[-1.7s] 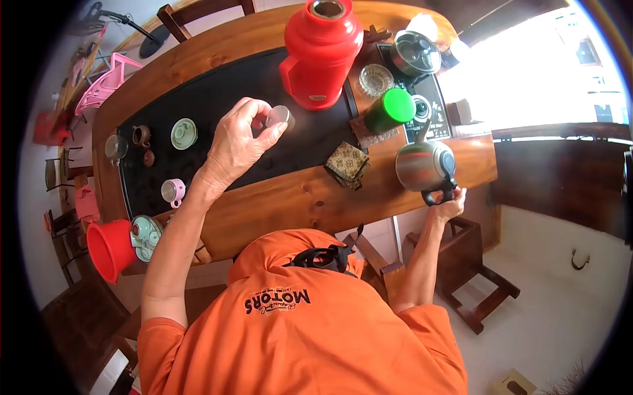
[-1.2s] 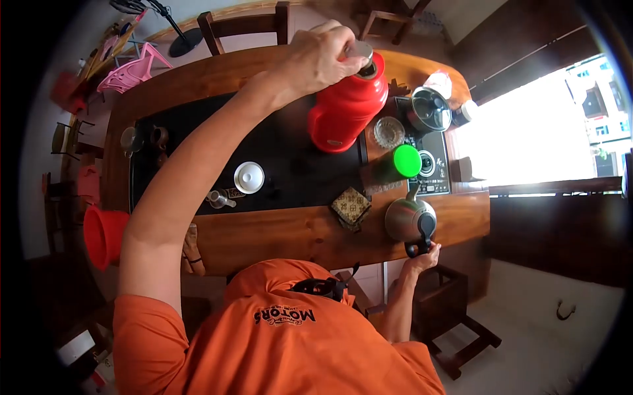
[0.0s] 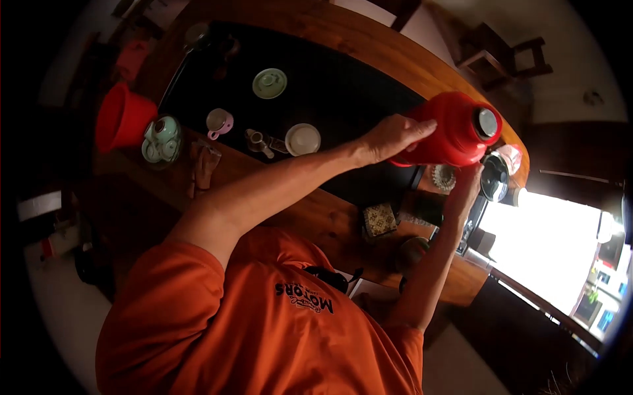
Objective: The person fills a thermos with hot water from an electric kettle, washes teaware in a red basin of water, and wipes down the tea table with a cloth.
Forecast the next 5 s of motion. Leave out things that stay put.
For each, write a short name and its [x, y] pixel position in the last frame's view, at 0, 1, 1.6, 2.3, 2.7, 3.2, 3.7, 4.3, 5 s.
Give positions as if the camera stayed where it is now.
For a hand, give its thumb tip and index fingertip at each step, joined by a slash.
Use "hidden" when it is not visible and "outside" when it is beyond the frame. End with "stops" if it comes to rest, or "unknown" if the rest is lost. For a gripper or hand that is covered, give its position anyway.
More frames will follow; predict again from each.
red thermos: [447, 130] [364, 220] [161, 245] [63, 196] [53, 208] [44, 223] [45, 221] [48, 192] [40, 205]
metal-topped thermos stopper: [486, 122] [353, 270] [68, 281] hidden hidden hidden hidden [33, 202] hidden
left hand: [431, 125]/[426, 148] [354, 195]/[327, 222] [163, 239]/[159, 243] [67, 203]/[74, 212] [63, 207]/[66, 220] [51, 216]/[56, 230] [50, 222]/[54, 231] [52, 195]/[54, 202] [46, 208]/[49, 212]
right hand: [482, 164]/[470, 149] [417, 234]/[444, 225] [320, 253]/[359, 234] [153, 194]/[173, 166] [146, 176]/[161, 143] [108, 164]/[116, 136] [66, 171]/[69, 152] [58, 156]/[61, 142] [45, 168]/[46, 162]

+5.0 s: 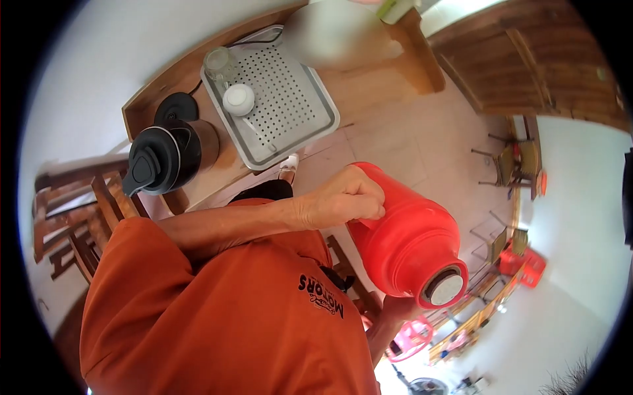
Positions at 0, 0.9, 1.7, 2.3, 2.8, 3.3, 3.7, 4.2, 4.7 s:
red thermos: [404, 237] [404, 39] [411, 27] [406, 44] [390, 88] [346, 209] stops
metal-topped thermos stopper: [446, 288] [441, 25] [436, 11] [425, 26] hidden hidden hidden hidden hidden
red thermos cap: outside outside outside outside [410, 26] stops
left hand: [374, 214]/[349, 212] [368, 64]/[370, 77] [355, 55]/[367, 68] [336, 47]/[345, 67] [346, 50]/[337, 60] [270, 261]/[262, 255] [295, 382]/[296, 392] [296, 380]/[286, 385] [304, 375]/[299, 379]
right hand: [423, 290]/[441, 272] [452, 65]/[433, 54] outside [484, 7]/outside [441, 44]/outside [324, 257]/[291, 252] [272, 311]/[264, 306] [239, 351]/[239, 344] [240, 357]/[239, 351]

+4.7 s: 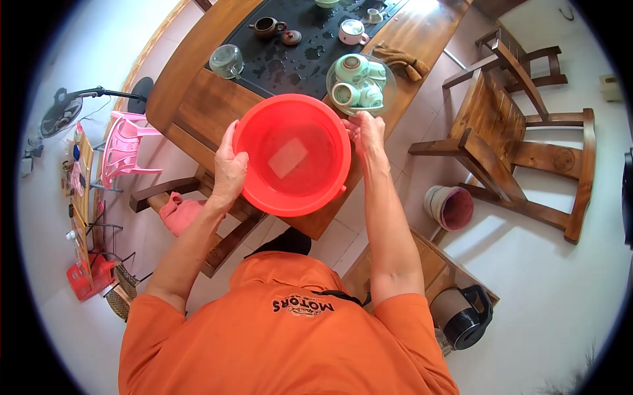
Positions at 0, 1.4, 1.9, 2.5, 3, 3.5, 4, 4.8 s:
red plastic basin: [292, 155] [288, 147] [284, 143] [279, 130] [284, 138] [286, 143] [291, 157] [294, 153]
glass bowl of green teaware: [361, 84] [425, 202] [404, 339] [413, 364] [418, 360] [423, 358] [421, 361] hidden
left hand: [243, 153]/[240, 122] [246, 149]/[245, 120] [249, 149]/[252, 121] [241, 129]/[233, 119] [249, 145]/[236, 131] [252, 161]/[227, 140] [283, 176]/[278, 144] [270, 168]/[257, 140]
right hand: [359, 111]/[357, 111] [413, 235]/[413, 222] [381, 348]/[385, 340] [392, 360]/[397, 357] [402, 355]/[405, 353] [409, 359]/[410, 350] [404, 351]/[398, 349] [358, 121]/[356, 102]

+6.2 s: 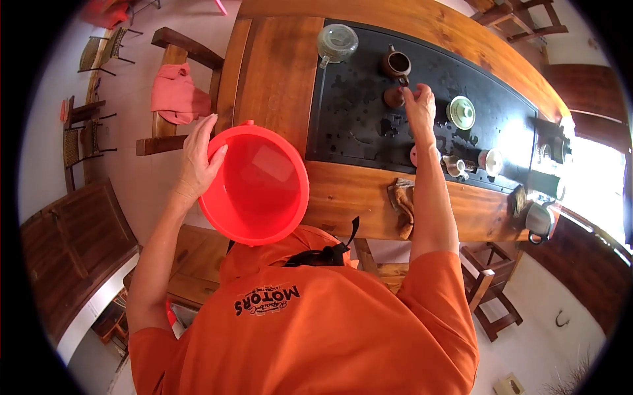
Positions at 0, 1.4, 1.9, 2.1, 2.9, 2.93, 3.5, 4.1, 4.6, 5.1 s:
brown clay teapot: [397, 65] [231, 202] [247, 175] [245, 186] [254, 187] [255, 185] [255, 183] [255, 184] hidden hidden
brown clay teapot lid: [394, 97] [278, 239] [275, 224] [274, 219] [272, 202] [273, 200] hidden hidden hidden hidden
brown cloth: [402, 205] [402, 205] [402, 205] [402, 205] [402, 193] [404, 194] [359, 171] [453, 208] [510, 190] [511, 150]
left hand: [221, 146]/[213, 115] [197, 138]/[215, 123] [211, 143]/[219, 125] [214, 143]/[217, 125] [217, 139]/[214, 120] [217, 139]/[213, 120] [213, 137]/[211, 118] [210, 136]/[208, 118] [198, 128]/[180, 106] [483, 198]/[493, 176]
right hand: [405, 88]/[417, 85] [248, 201]/[260, 201] [265, 190]/[268, 186] [265, 188]/[269, 184] [388, 216]/[404, 198] [393, 217]/[410, 200] [366, 208]/[377, 188] [463, 216]/[474, 210] [526, 198]/[530, 194] [518, 165]/[527, 159]

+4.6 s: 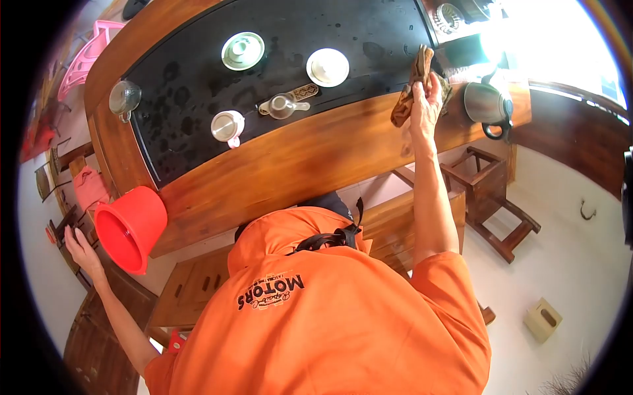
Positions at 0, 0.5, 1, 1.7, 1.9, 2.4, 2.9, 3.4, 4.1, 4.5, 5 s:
brown cloth: [415, 84] [404, 32] [405, 1] outside outside outside [412, 36] [394, 54] [374, 65] [341, 36] outside
left hand: [76, 231]/[68, 225] [288, 131]/[276, 98] [339, 85]/[333, 41] [340, 83]/[329, 36] [340, 84]/[326, 41] [333, 88]/[319, 48] [328, 94]/[317, 57] [323, 105]/[312, 74] [328, 93]/[314, 58] [334, 90]/[314, 51] [311, 103]/[294, 73]
right hand: [418, 83]/[430, 74] [400, 47]/[410, 33] [407, 15]/[413, 0] outside outside [382, 7]/outside [409, 45]/[419, 42] [399, 67]/[400, 58] [384, 79]/[378, 63] [359, 45]/[339, 37] outside

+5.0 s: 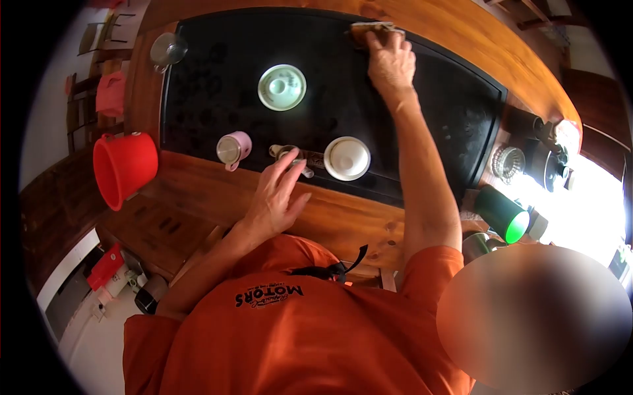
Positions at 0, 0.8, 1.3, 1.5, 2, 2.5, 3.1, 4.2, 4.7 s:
brown cloth: [374, 35] [460, 94] [433, 105] [461, 76] [484, 105] [466, 165] [448, 185] [401, 193] [378, 182]
left hand: [304, 194]/[303, 160] [312, 181]/[309, 142] [329, 186]/[334, 149] [315, 188]/[316, 149] [307, 187]/[308, 152] [296, 218]/[296, 186] [278, 229]/[282, 203] [285, 231]/[288, 206] [291, 233]/[296, 209]
right hand: [379, 52]/[371, 34] [458, 118]/[459, 97] [436, 126]/[437, 106] [463, 95]/[466, 77] [479, 122]/[487, 114] [455, 177]/[467, 175] [436, 202]/[453, 192] [400, 209]/[408, 200] [376, 200]/[382, 185]

